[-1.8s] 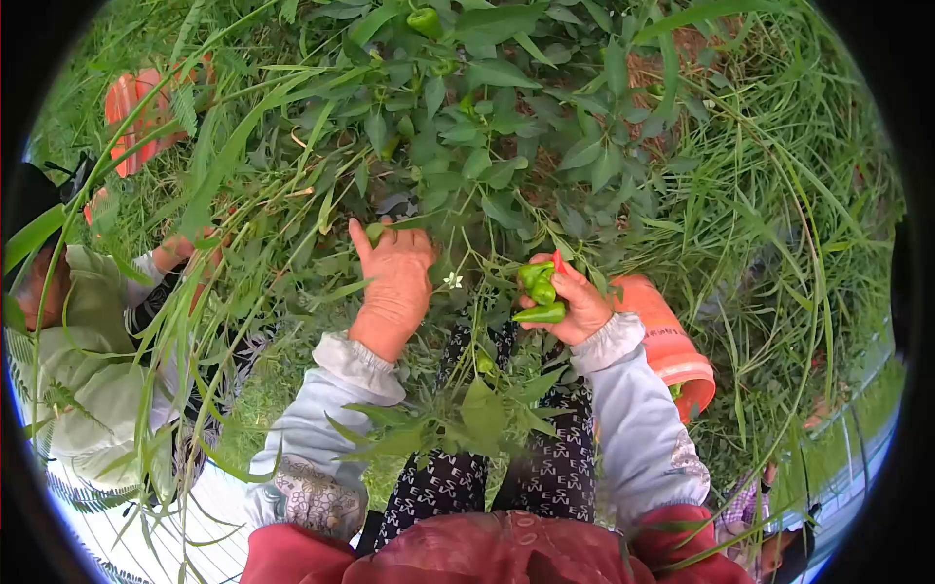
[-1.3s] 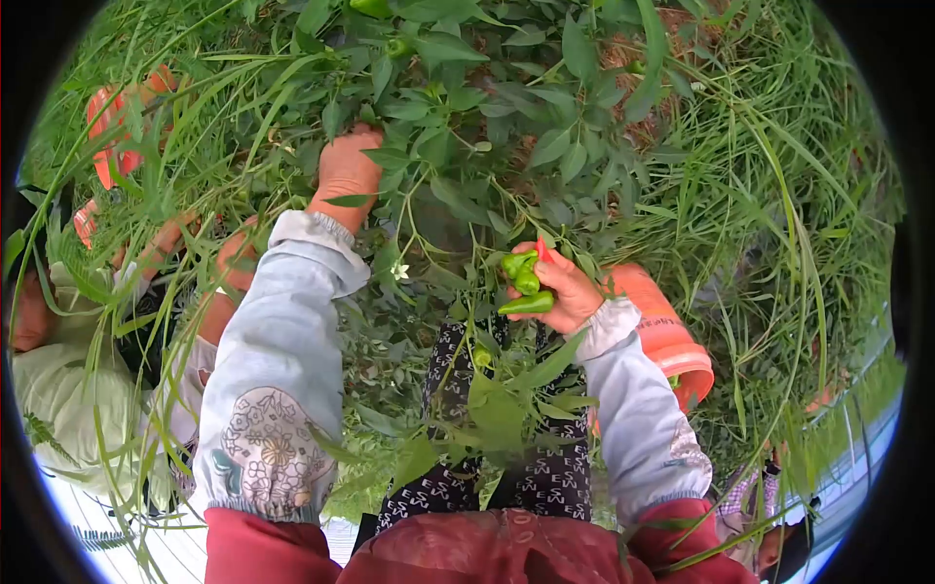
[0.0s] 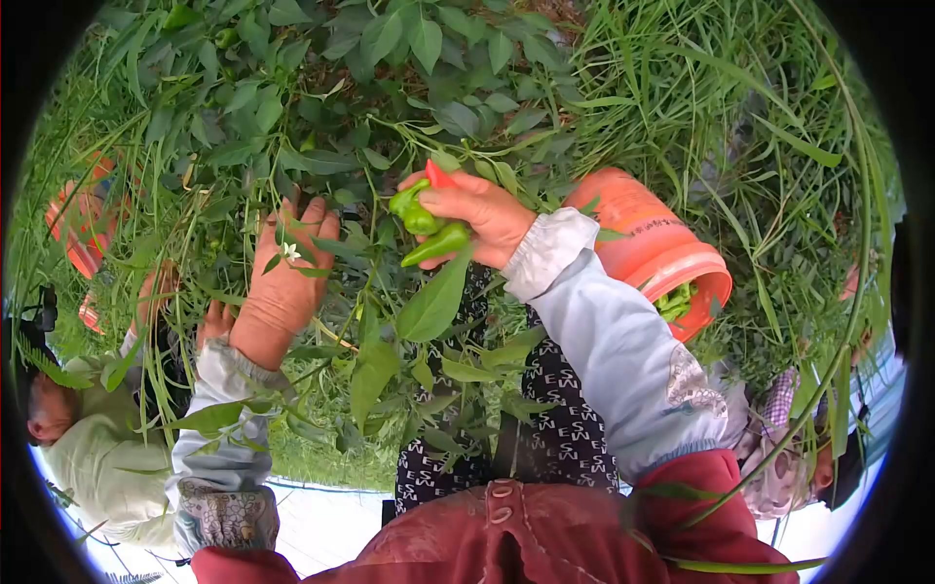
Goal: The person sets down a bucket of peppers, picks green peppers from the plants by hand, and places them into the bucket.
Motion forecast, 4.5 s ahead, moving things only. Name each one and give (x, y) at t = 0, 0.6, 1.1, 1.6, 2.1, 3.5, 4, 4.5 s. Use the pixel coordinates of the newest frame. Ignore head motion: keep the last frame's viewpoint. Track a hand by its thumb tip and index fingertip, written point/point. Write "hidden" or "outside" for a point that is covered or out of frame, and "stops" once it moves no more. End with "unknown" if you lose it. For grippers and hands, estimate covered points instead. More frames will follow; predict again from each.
bunch of green peppers: (428, 223) (427, 226) (435, 222) (430, 221) (440, 222) (454, 196) (443, 209) (438, 220)
left hand: (321, 251)/(324, 212) (283, 143)/(288, 136) (275, 219)/(276, 201) (334, 185)/(330, 183) (300, 159)/(305, 159) (348, 266)/(338, 251) (295, 242)/(265, 213) (249, 218)/(228, 201)
right hand: (425, 195)/(403, 190) (422, 202)/(405, 194) (433, 199)/(414, 191) (430, 198)/(411, 192) (441, 201)/(420, 192) (460, 170)/(441, 165) (447, 185)/(428, 178) (439, 198)/(422, 189)

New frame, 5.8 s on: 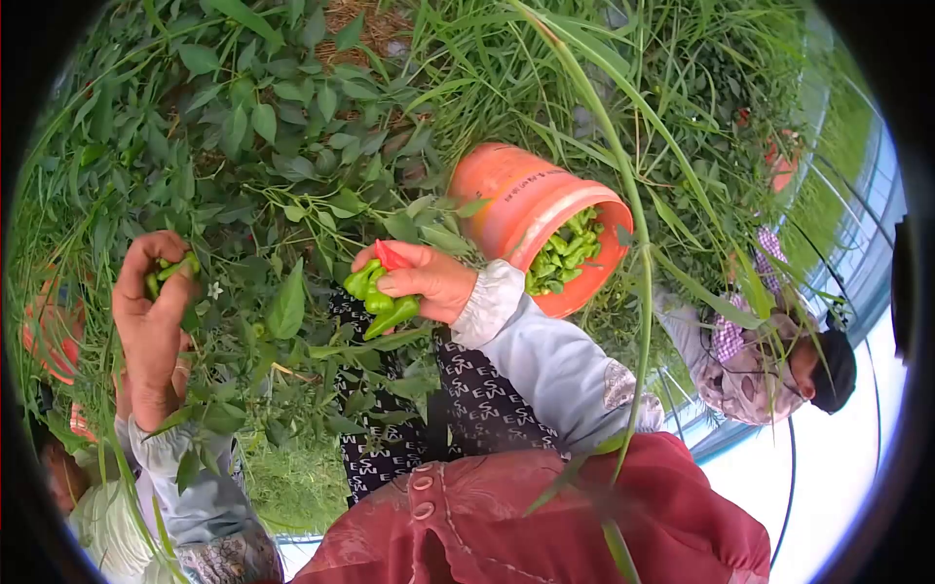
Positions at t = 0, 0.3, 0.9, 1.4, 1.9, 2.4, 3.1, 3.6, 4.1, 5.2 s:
bunch of green peppers: (380, 296) (561, 317) hidden hidden hidden hidden hidden hidden hidden hidden
small handful of green peppers: (172, 272) (564, 284) hidden hidden hidden hidden hidden hidden hidden hidden
green pepper: hidden hidden hidden hidden hidden (291, 104) (291, 104) (334, 204) (365, 261) hidden
left hand: (184, 271)/(179, 251) (570, 298)/(569, 275) (357, 115)/(363, 59) (277, 252)/(277, 239) (274, 283)/(278, 263) (274, 252)/(275, 242) (293, 220)/(303, 228) (294, 231)/(303, 246) (285, 228)/(294, 237) (334, 170)/(327, 171)
right hand: (383, 285)/(360, 268) (565, 300)/(546, 276) (551, 253)/(543, 246) (414, 212)/(406, 204) (304, 160)/(301, 136) (284, 178)/(285, 152) (341, 304)/(346, 291) (331, 202)/(334, 185) (357, 285)/(352, 262) (313, 253)/(305, 232)

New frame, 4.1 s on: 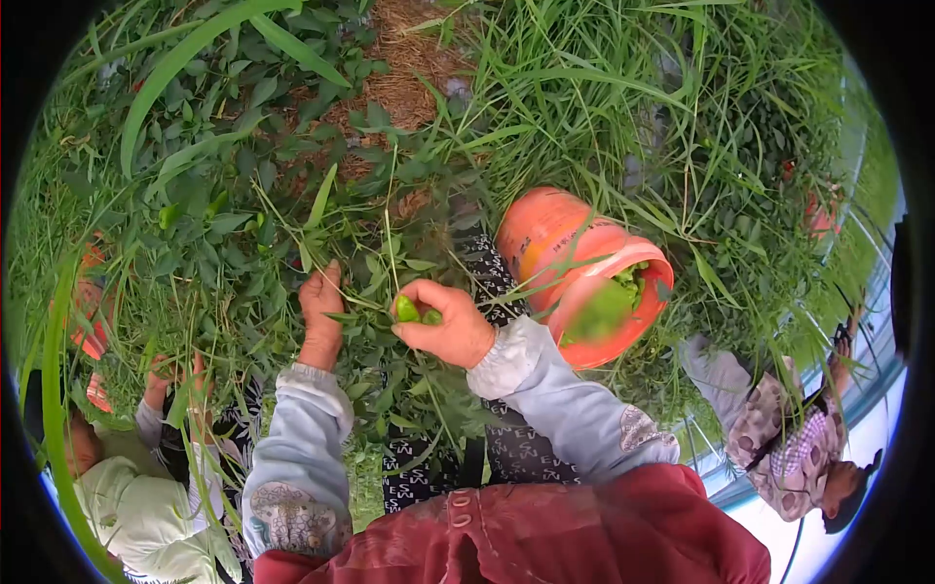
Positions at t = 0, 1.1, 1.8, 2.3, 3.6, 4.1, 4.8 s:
green pepper: (411, 310) hidden (416, 315) (453, 229) (506, 210) (406, 236) (371, 254)
left hand: (332, 262)/(341, 271) (387, 214)/(379, 214) (393, 297)/(395, 280) (385, 313)/(389, 299) (381, 306)/(386, 296) (386, 241)/(363, 216) (389, 264)/(382, 258)
right hand: (400, 331)/(397, 307) (358, 289)/(351, 266) (405, 327)/(403, 317) (443, 232)/(455, 234) (504, 193)/(503, 193) (406, 219)/(401, 212) (423, 214)/(421, 211)

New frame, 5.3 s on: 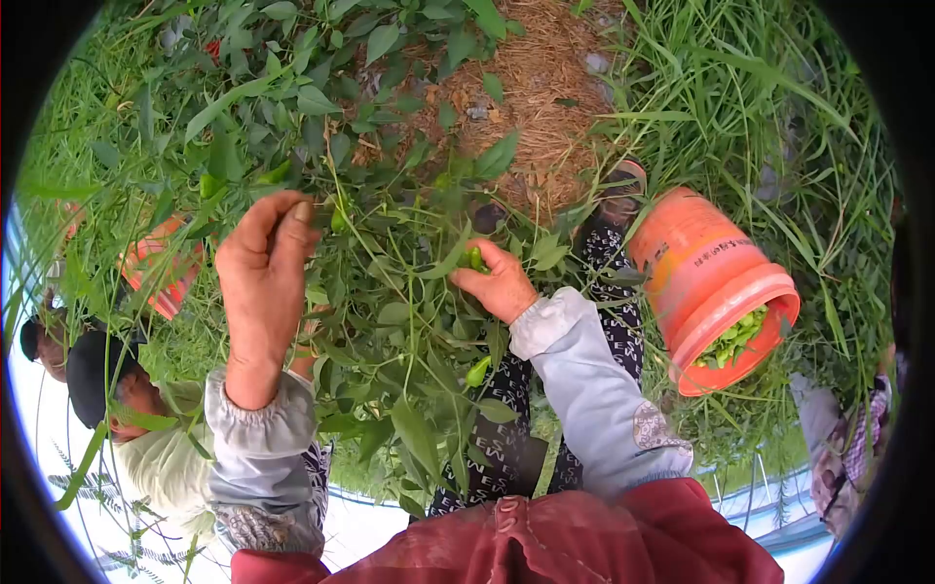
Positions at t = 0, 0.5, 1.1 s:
slender green pepper: (339, 219) (319, 244) (483, 118)
left hand: (314, 224)/(314, 207) (334, 250)/(328, 229) (476, 117)/(499, 95)
right hand: (450, 276)/(456, 258) (445, 306)/(448, 278) (450, 317)/(442, 299)

